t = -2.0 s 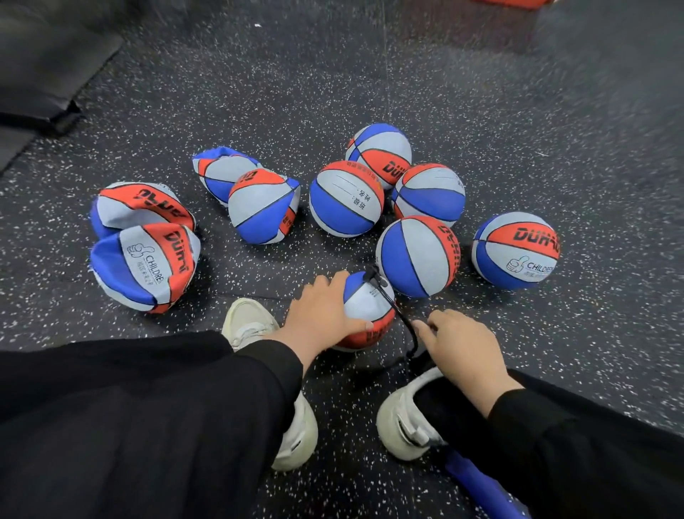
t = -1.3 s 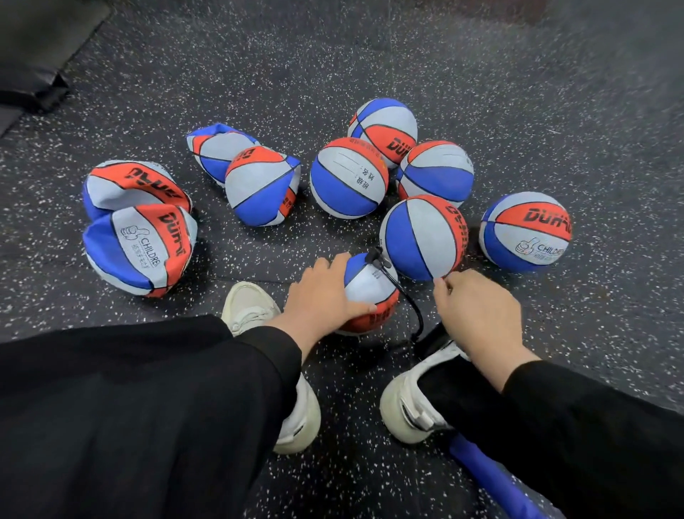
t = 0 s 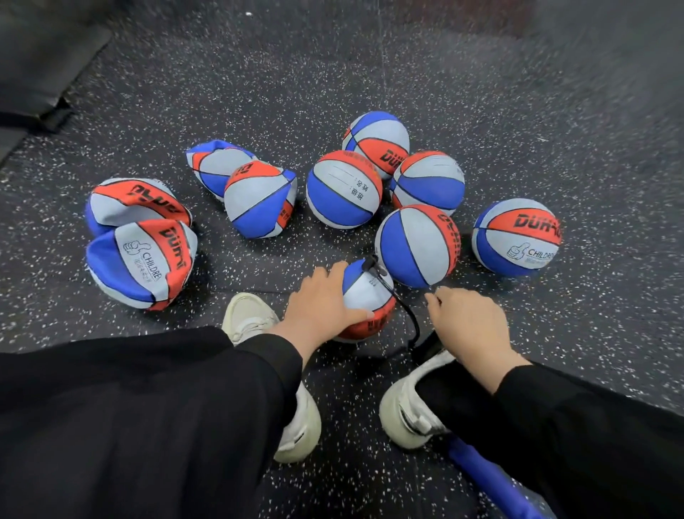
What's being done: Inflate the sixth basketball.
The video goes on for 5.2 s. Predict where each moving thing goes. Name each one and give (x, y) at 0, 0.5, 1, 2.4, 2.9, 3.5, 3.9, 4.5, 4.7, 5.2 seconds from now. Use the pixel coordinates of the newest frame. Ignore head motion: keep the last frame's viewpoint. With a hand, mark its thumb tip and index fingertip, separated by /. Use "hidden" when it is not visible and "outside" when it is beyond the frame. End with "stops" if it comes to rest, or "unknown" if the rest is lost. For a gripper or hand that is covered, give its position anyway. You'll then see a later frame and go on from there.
black hand pump with hose: (429, 346) (430, 341) (442, 331) (432, 342) (426, 351) (433, 340) (423, 348) (437, 338) (423, 351) (444, 326)
right hand: (433, 290)/(446, 306) (443, 285)/(453, 297) (457, 251)/(468, 262) (424, 269)/(443, 298) (424, 307)/(440, 328) (447, 274)/(463, 297) (439, 310)/(442, 317) (462, 272)/(463, 278) (439, 328)/(440, 326) (460, 251)/(452, 239)

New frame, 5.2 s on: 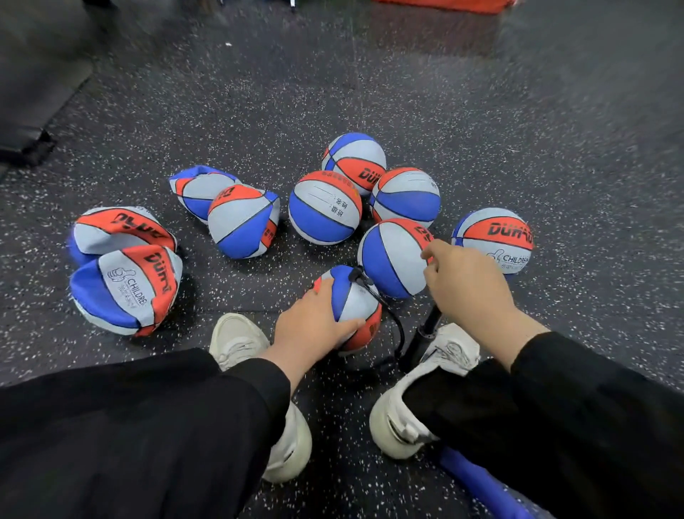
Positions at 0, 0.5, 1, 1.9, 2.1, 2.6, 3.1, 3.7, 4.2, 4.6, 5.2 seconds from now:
black hand pump with hose: (423, 335) (408, 358) (424, 335) (424, 333) (415, 351) (418, 339) (404, 360) (423, 337) (414, 354) (422, 338) (415, 341)
left hand: (363, 320)/(332, 279) (361, 314)/(323, 273) (360, 316)/(316, 282) (354, 316)/(310, 282) (353, 315)/(309, 282) (355, 316)/(307, 281) (354, 318)/(306, 284) (359, 319)/(307, 283) (353, 319)/(302, 281) stops
right hand: (433, 262)/(426, 251) (419, 315)/(418, 319) (435, 261)/(427, 256) (437, 258)/(427, 254) (429, 298)/(429, 302) (423, 283)/(417, 277) (420, 335)/(419, 334) (433, 267)/(429, 265) (423, 315)/(415, 312) (440, 271)/(434, 271) (425, 287)/(418, 283)

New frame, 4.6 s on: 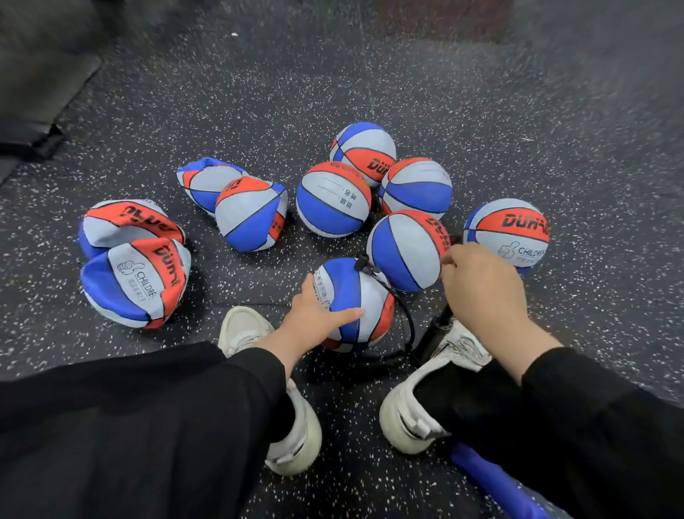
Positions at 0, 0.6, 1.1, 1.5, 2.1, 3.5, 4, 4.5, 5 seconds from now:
black hand pump with hose: (434, 333) (426, 336) (424, 351) (432, 335) (419, 354) (441, 331) (420, 352) (436, 332) (424, 346)
left hand: (365, 311)/(308, 274) (361, 310)/(307, 272) (361, 308)/(311, 269) (365, 310)/(323, 265) stops
right hand: (453, 264)/(446, 264) (437, 280)/(429, 276) (438, 309)/(437, 308) (441, 276)/(431, 271) (434, 320)/(426, 312) (443, 251)/(466, 269) (437, 320)/(435, 335) (452, 254)/(447, 262) (439, 303)/(434, 301)

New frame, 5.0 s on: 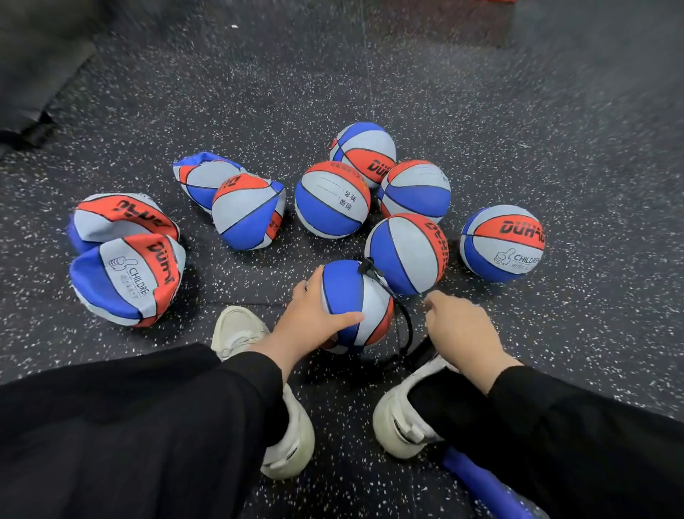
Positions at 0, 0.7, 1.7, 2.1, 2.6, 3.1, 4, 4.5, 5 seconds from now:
red, white and blue basketball: (349, 306) (352, 306) (350, 307) (351, 317) (353, 316) (338, 304) (328, 274) (332, 264) (337, 264)
black hand pump with hose: (421, 350) (415, 361) (414, 356) (420, 352) (421, 353) (431, 342) (422, 350) (433, 341) (434, 341)
left hand: (362, 316)/(322, 264) (364, 317)/(327, 265) (362, 321)/(335, 263) (367, 318)/(348, 266) (381, 329)/(361, 267) (351, 299)/(312, 260) (318, 243)/(290, 264) (319, 261)/(297, 240) (320, 263)/(300, 239)
right hand: (437, 308)/(432, 305) (429, 318)/(428, 324) (405, 317)/(419, 311) (352, 291)/(364, 280) (365, 292)/(372, 289) (394, 261)/(394, 252) (377, 254)/(378, 273) (424, 224)/(423, 256) (420, 232)/(422, 255)

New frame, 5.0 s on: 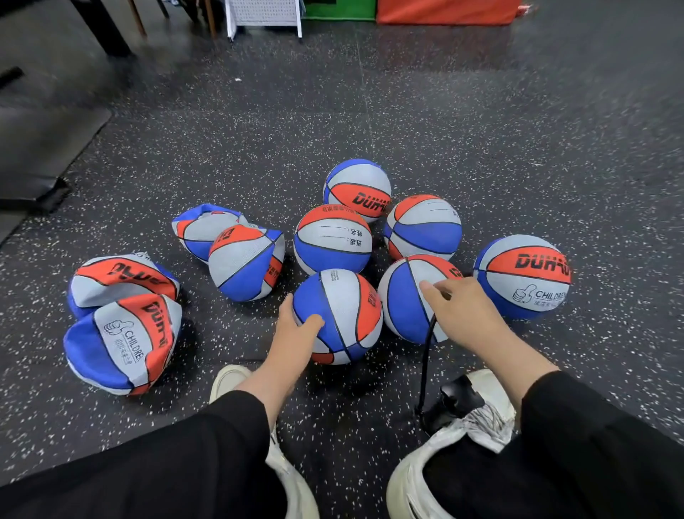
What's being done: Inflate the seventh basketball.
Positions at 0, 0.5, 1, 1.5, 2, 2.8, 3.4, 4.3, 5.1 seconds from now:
red, white and blue basketball: (336, 317) (329, 316) (321, 308) (315, 301) (302, 294) (292, 291) (257, 282) (218, 284) (218, 284)
deflated red, white and blue basketball: (246, 262) (246, 262) (246, 262) (246, 262) (246, 262) (240, 266) (192, 187) (338, 255) (340, 283)
black hand pump with hose: (451, 402) (450, 403) (446, 403) (427, 418) stops
red, white and blue basketball: (333, 242) (333, 242) (331, 237) (326, 228) (291, 220) stops
left hand: (317, 319)/(295, 292) (323, 301)/(293, 310) (303, 284)/(278, 306) (313, 306)/(282, 309) (272, 263)/(242, 260) (254, 284)/(237, 245) (180, 191)/(140, 166) (302, 230)/(311, 237) (275, 267)/(307, 261)
right hand: (421, 281)/(428, 304) (392, 284)/(405, 274) (345, 246)/(345, 235) (325, 235)/(328, 220) (310, 301)/(306, 269) (308, 315)/(310, 276) (260, 288)/(258, 260) (378, 276)/(385, 243) (355, 334)/(384, 247)

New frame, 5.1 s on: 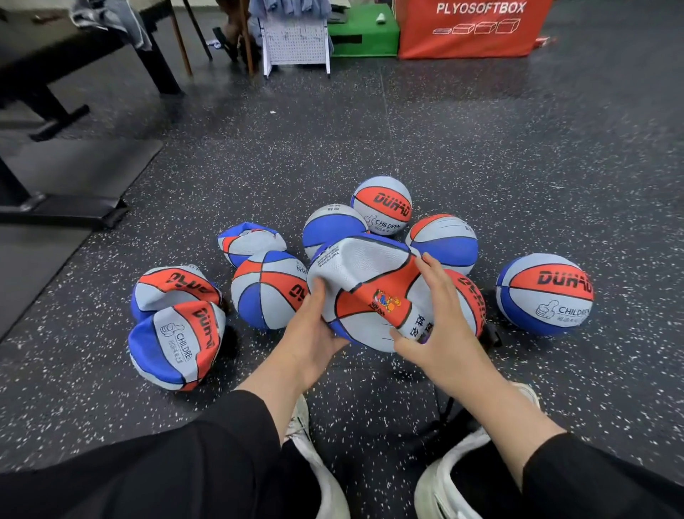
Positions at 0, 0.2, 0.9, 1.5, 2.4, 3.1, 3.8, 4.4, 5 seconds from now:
deflated red, white and blue basketball: (374, 292) (376, 292) (382, 302) (406, 280) (388, 304) (381, 316) (387, 302) (388, 294) (389, 291)
left hand: (321, 275)/(345, 272) (325, 274)/(349, 271) (343, 279)/(351, 291) (360, 298)/(363, 271) (369, 290)/(353, 268) (363, 285)/(356, 271) (383, 316)/(358, 268) (381, 302)/(359, 264) (389, 305)/(362, 256)
right hand: (389, 335)/(416, 259) (390, 338)/(418, 259) (387, 352)/(407, 271) (441, 286)/(446, 255) (377, 342)/(427, 254) (391, 316)/(396, 284) (403, 305)/(393, 279) (400, 308)/(398, 272) (415, 285)/(403, 275)

